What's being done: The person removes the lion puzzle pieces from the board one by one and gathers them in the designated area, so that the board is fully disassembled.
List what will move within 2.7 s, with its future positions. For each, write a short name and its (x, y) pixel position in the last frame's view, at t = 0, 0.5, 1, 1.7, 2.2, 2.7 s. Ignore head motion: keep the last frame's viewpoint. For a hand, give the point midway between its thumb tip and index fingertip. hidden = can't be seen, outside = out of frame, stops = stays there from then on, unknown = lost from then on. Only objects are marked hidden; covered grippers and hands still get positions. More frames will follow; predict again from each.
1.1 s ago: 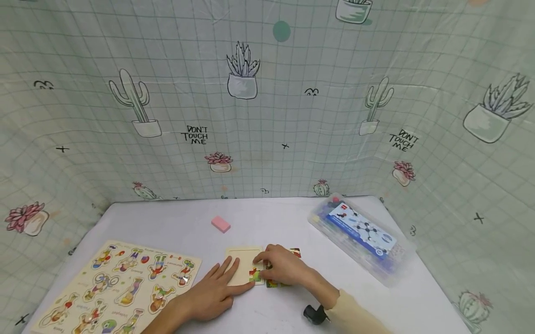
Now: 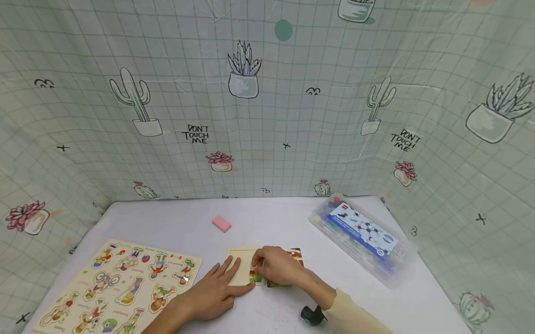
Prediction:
green and red lion puzzle corner piece: (256, 276) (256, 275) (277, 273) (301, 279) stops
right hand: (258, 267) (258, 268) (280, 262) (303, 272) stops

